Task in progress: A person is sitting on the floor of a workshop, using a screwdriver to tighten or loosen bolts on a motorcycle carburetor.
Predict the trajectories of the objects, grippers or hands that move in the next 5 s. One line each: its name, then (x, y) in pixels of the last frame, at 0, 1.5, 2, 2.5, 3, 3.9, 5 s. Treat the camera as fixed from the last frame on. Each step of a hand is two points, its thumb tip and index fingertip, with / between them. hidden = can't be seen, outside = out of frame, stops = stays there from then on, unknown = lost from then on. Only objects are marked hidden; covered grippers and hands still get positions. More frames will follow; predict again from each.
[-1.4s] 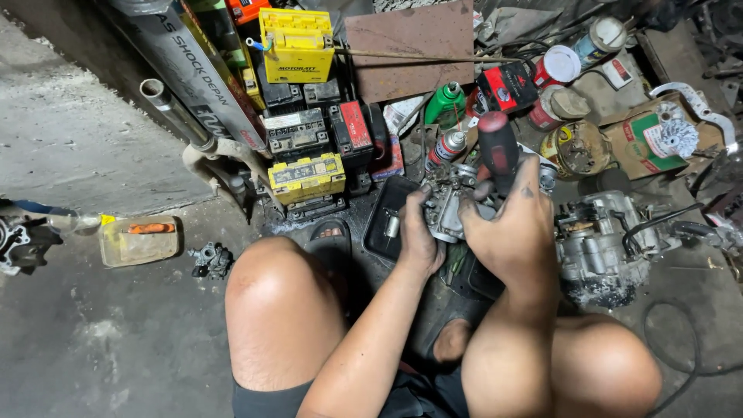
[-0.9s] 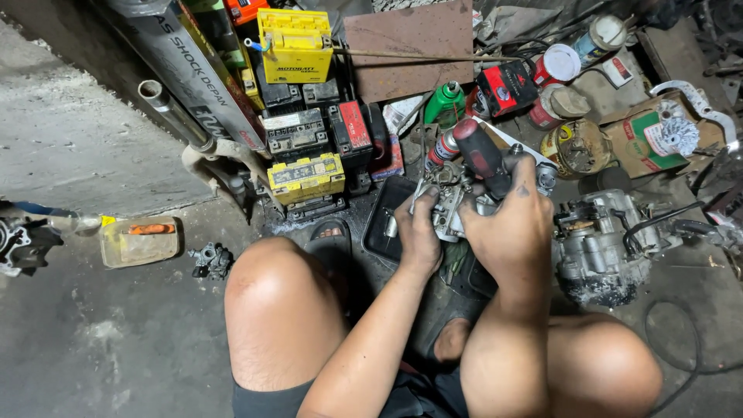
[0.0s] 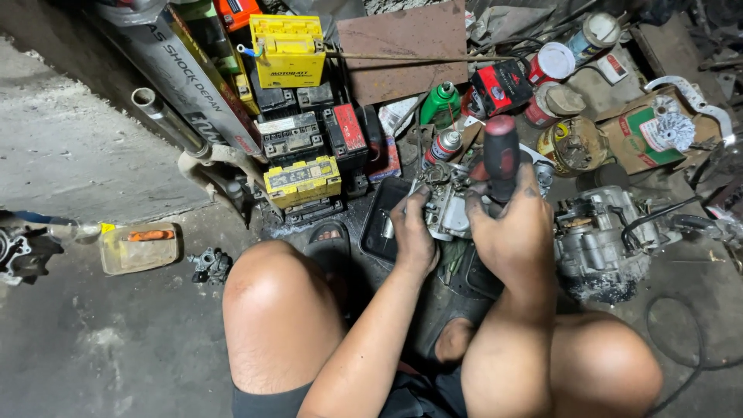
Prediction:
silver motorcycle carburetor: (449, 204) (467, 202) (489, 207) (493, 214) (459, 209) (448, 206) (452, 209)
black and red screwdriver: (502, 165) (515, 202) (652, 213) (659, 268) (572, 243) (557, 229) (532, 228)
left hand: (424, 187)/(432, 191) (443, 178)/(459, 185) (457, 187)/(485, 183) (449, 193)/(483, 188) (421, 187)/(444, 188) (406, 193)/(436, 185) (407, 193)/(439, 186)
right hand: (472, 189)/(489, 173) (499, 234)/(507, 232) (612, 226)/(609, 215) (602, 262)/(596, 248) (527, 238)/(521, 220) (549, 217)/(589, 203) (543, 239)/(582, 206)

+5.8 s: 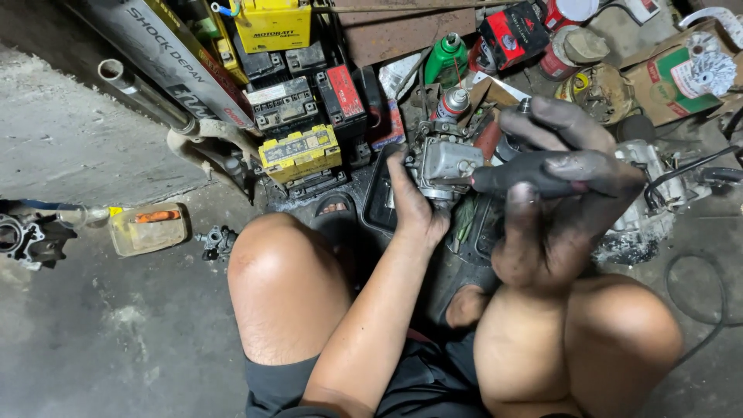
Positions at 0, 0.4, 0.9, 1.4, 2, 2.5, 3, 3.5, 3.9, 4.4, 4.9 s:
black and red screwdriver: (511, 175) (513, 160) (521, 156) (515, 157) (513, 169) (509, 166) (512, 172) (511, 168) (520, 160) (522, 156) (526, 162)
right hand: (516, 184)/(565, 159) (532, 178)/(587, 110) (515, 167)/(618, 99) (513, 172)/(575, 120) (505, 166)/(562, 148) (510, 170)/(561, 152) (482, 190)/(561, 168) (500, 172)/(545, 135) (520, 175)/(606, 119) (525, 181)/(594, 104) (505, 160)/(596, 110)

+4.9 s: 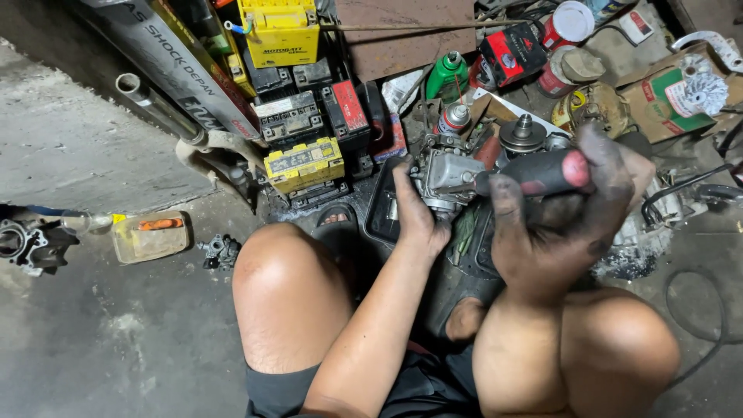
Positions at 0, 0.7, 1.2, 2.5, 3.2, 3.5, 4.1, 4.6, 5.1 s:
left hand: (405, 162)/(436, 157) (403, 165)/(434, 158) (406, 161)/(453, 143) (401, 164)/(431, 159) stops
right hand: (502, 174)/(587, 129) (502, 180)/(572, 145) (521, 185)/(613, 130) (504, 178)/(579, 138) (521, 187)/(570, 136) (548, 193)/(602, 120) (513, 177)/(580, 131) (528, 180)/(601, 130) (527, 189)/(595, 123)

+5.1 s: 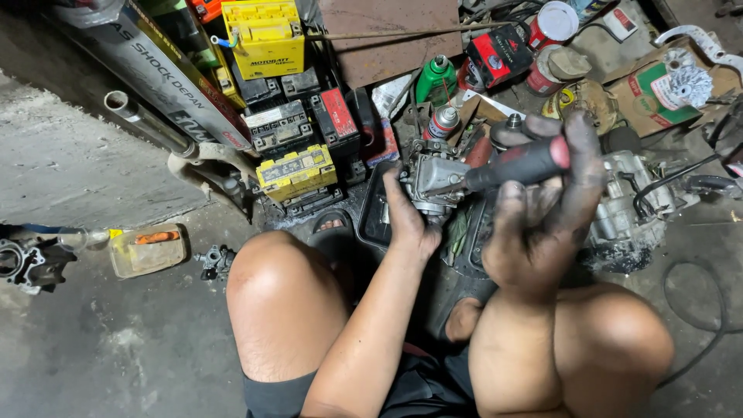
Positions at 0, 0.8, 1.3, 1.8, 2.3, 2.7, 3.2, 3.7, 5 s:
black and red screwdriver: (511, 168) (513, 170) (511, 176) (521, 164) (519, 162) (573, 186) (470, 172) (451, 181) (453, 185)
left hand: (395, 168)/(425, 162) (396, 168)/(424, 163) (396, 169)/(424, 164) (395, 166)/(426, 161) (396, 165)/(427, 162) (397, 165)/(427, 161) (403, 154)/(418, 164) stops
right hand: (511, 188)/(573, 121) (516, 186)/(576, 126) (486, 178)/(553, 142) (488, 166)/(607, 116) (481, 176)/(517, 130) (544, 191)/(605, 136) (451, 193)/(477, 165) (449, 202)/(459, 175) (450, 190)/(462, 185)

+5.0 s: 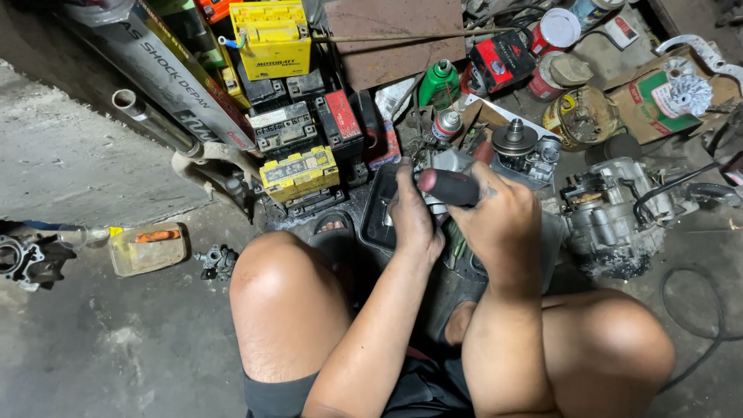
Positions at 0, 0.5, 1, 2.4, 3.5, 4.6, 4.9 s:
silver motorcycle carburetor: (440, 174) (443, 172) (444, 175) (485, 176) (489, 182) (446, 179) (447, 181)
black and red screwdriver: (456, 189) (467, 193) (495, 191) (519, 205) (662, 199) (546, 170) (565, 171)
left hand: (406, 157)/(421, 175) (408, 153)/(420, 171) (403, 153)/(421, 171) (460, 153)/(482, 161) (456, 151)/(483, 160) (404, 163)/(433, 162) (403, 164)/(432, 163)
right hand: (453, 193)/(465, 189) (447, 187)/(467, 195) (466, 184)/(483, 183) (511, 229)/(515, 227) (630, 193)/(607, 188) (498, 182)/(594, 135) (555, 163)/(609, 139)

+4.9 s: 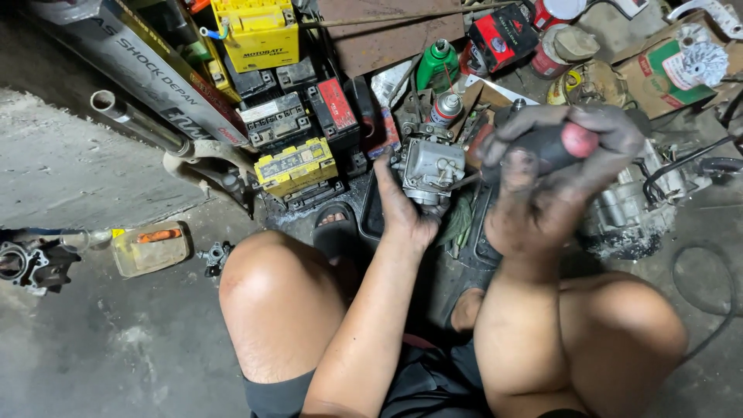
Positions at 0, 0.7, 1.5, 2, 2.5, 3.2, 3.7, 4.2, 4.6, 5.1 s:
black and red screwdriver: (529, 154) (512, 163) (513, 156) (527, 148) (529, 145) (531, 140) (544, 154) (534, 157) (541, 155) (545, 146)
left hand: (386, 151)/(417, 149) (389, 154)/(421, 154) (386, 153)/(417, 151) (386, 151)/(418, 148) (386, 152)/(414, 151) (384, 153)/(413, 152) (387, 152)/(418, 149) (388, 151)/(420, 151) (388, 151)/(443, 135) (388, 152)/(420, 151)
right hand: (517, 146)/(576, 118) (539, 177)/(550, 132) (518, 161)/(549, 107) (502, 137)/(586, 86) (525, 156)/(584, 89) (512, 137)/(589, 83) (559, 160)/(613, 87) (513, 152)/(578, 106) (520, 150)/(580, 106) (550, 154)/(609, 100)

